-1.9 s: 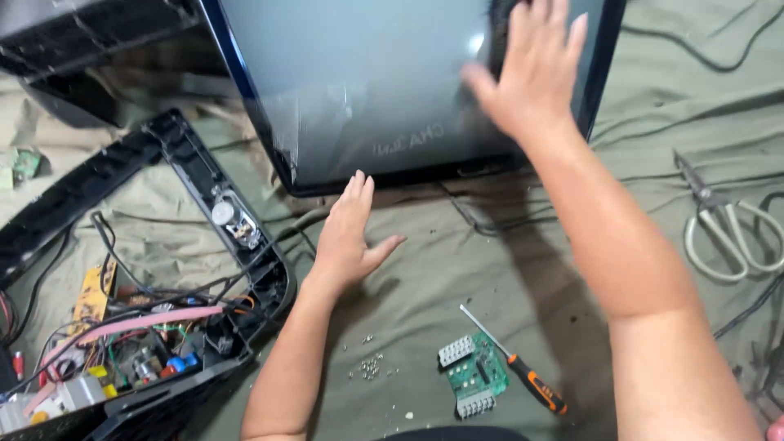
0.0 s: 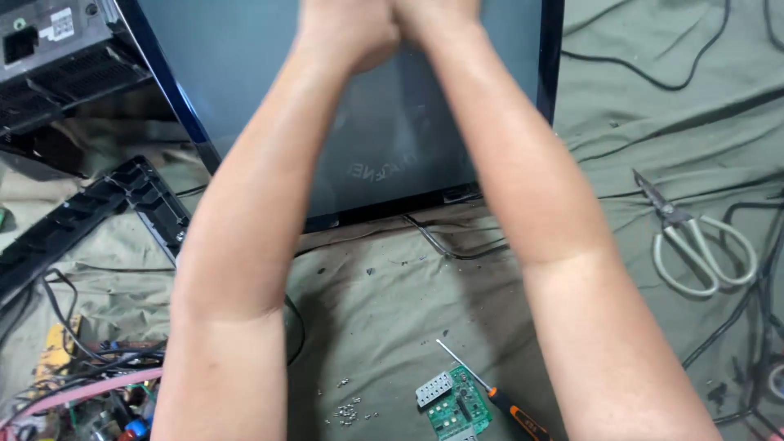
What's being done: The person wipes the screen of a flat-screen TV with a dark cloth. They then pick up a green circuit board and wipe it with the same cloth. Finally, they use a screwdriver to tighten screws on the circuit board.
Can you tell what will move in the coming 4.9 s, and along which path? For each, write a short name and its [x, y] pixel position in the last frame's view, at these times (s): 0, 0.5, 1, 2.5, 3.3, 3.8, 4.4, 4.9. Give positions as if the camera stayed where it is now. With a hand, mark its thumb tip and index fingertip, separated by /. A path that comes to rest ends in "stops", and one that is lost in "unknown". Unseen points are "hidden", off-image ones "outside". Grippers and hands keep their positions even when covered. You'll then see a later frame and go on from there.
dark cloth: hidden hidden hidden [493, 299] [486, 284] [427, 233] [384, 209] [372, 201]

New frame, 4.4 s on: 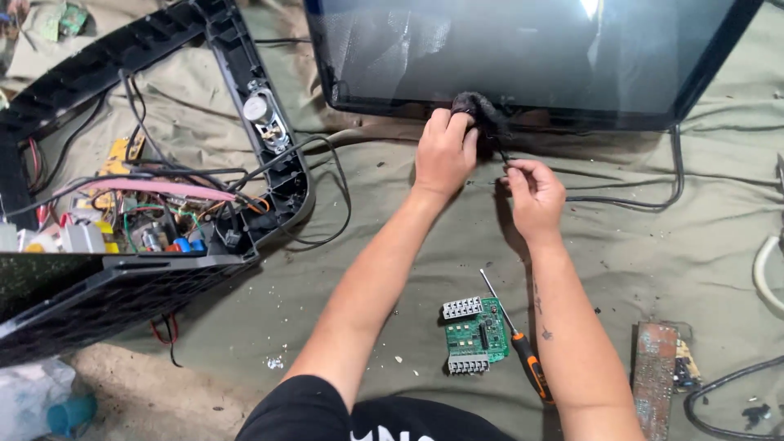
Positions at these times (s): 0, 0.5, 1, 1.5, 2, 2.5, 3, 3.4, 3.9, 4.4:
dark cloth: [478, 116] [467, 104] [462, 121] [460, 119] [450, 117] [447, 115] [450, 122] [418, 107] [385, 101] [406, 89]
left hand: [475, 128]/[470, 121] [459, 118]/[461, 109] [447, 142]/[448, 125] [441, 139]/[444, 106] [433, 135]/[434, 108] [426, 130]/[434, 108] [430, 138]/[435, 122] [402, 126]/[403, 102] [373, 115]/[367, 93] [420, 136]/[399, 104]

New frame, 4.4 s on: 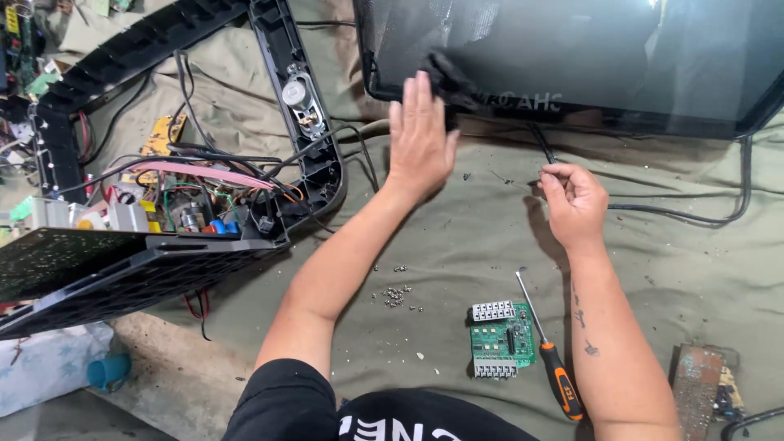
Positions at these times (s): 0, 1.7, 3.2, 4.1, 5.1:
dark cloth: [446, 83] hidden [668, 94] [623, 88] outside
left hand: [457, 133]/[438, 99] [449, 131]/[446, 57] [451, 141]/[444, 58] [628, 197]/[659, 121] [597, 178]/[625, 97]

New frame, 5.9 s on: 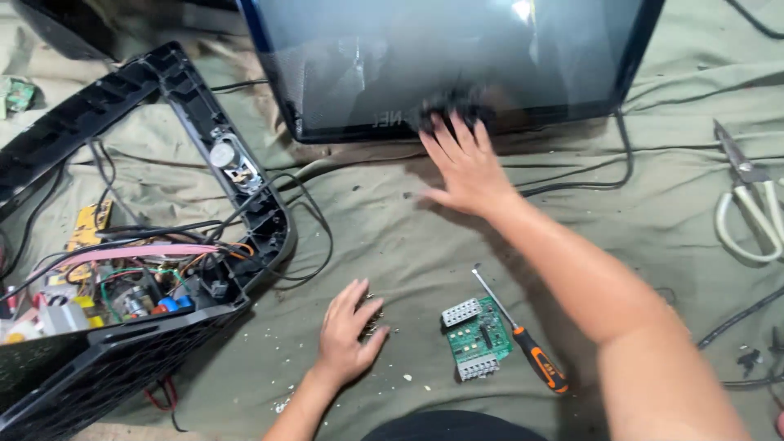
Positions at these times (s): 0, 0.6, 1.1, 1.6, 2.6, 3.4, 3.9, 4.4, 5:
dark cloth: [453, 110] [377, 99] [321, 45] [487, 121] hidden hidden hidden hidden [467, 340]
green circuit board with grey terminal blocks: [477, 338] [477, 338] [477, 338] [477, 338] [478, 332] [390, 351] [413, 375] [421, 359] [439, 361]
left hand: [384, 326]/[379, 301] [358, 344]/[353, 326] [360, 341]/[356, 327] [365, 339]/[362, 325] [471, 394]/[464, 352] [365, 406]/[368, 374] [395, 400]/[386, 396] [415, 381]/[407, 371] [442, 394]/[439, 389]
right hand: [422, 190]/[431, 122] [357, 180]/[353, 114] [288, 140]/[300, 70] [497, 133]/[489, 118] [562, 367]/[578, 358] [558, 356]/[568, 361] unknown

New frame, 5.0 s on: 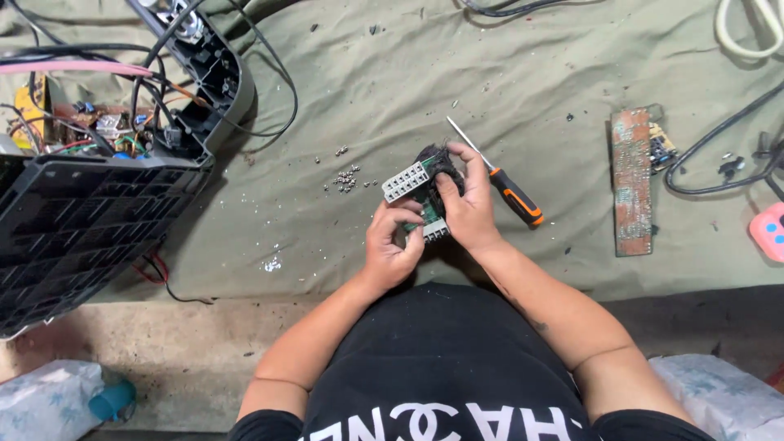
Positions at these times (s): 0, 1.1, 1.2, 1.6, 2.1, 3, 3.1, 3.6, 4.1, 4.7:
dark cloth: [443, 172] [453, 180] [451, 176] [468, 193] [470, 176] [459, 207] [429, 233] [462, 186] [463, 184] [440, 207]
green circuit board with grey terminal blocks: [418, 200] [422, 183] [420, 195] [427, 197] [418, 202] [426, 175] [411, 187] [418, 211] [424, 204] [414, 202]
left hand: [421, 226]/[417, 221] [420, 209]/[398, 176] [425, 210]/[406, 179] [418, 205]/[411, 187] [429, 216]/[406, 172] [437, 229]/[402, 165] [424, 224]/[407, 174] [392, 212]/[413, 160] [416, 203]/[416, 170] [403, 194]/[410, 180]
right hand: [443, 170]/[449, 154] [444, 175]/[461, 139] [449, 175]/[451, 150] [458, 157]/[449, 168] [456, 174]/[454, 171] [444, 217]/[452, 169] [417, 240]/[420, 198] [443, 186]/[445, 176] [450, 184]/[452, 178] [435, 207]/[428, 204]

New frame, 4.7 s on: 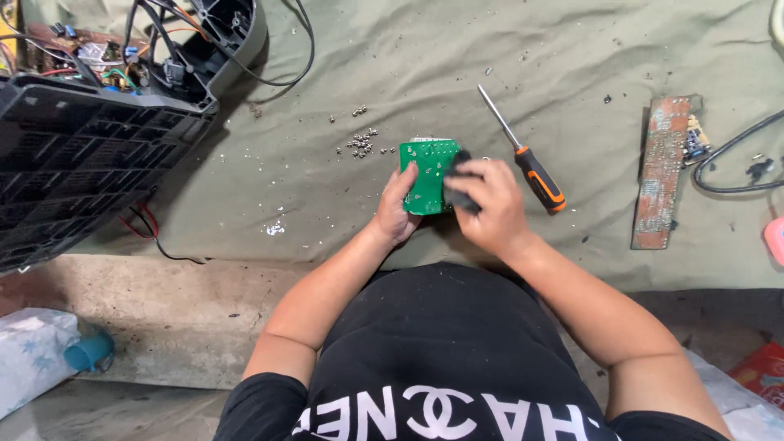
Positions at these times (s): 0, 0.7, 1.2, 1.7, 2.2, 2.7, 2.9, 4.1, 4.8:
dark cloth: [462, 184] [510, 141] [486, 157] [462, 190] [477, 168] [487, 161] [473, 164] [483, 142] [476, 181]
green circuit board with grey terminal blocks: [429, 176] [430, 180] [429, 178] [428, 179] [435, 182] [444, 174] [433, 193] [458, 190] [447, 181]
left hand: [417, 166]/[425, 152] [412, 159]/[426, 153] [409, 156]/[428, 152] [410, 162]/[426, 154] [422, 166]/[430, 151] [412, 182]/[439, 163] [420, 192]/[447, 165] [465, 231]/[450, 168] [469, 222]/[448, 164]
right hand: [456, 184]/[449, 179] [501, 149]/[502, 132] [470, 165]/[484, 139] [446, 192]/[458, 178] [458, 171]/[468, 162] [470, 157]/[488, 148] [457, 159]/[474, 153] [460, 151]/[473, 139] [452, 187]/[468, 171]

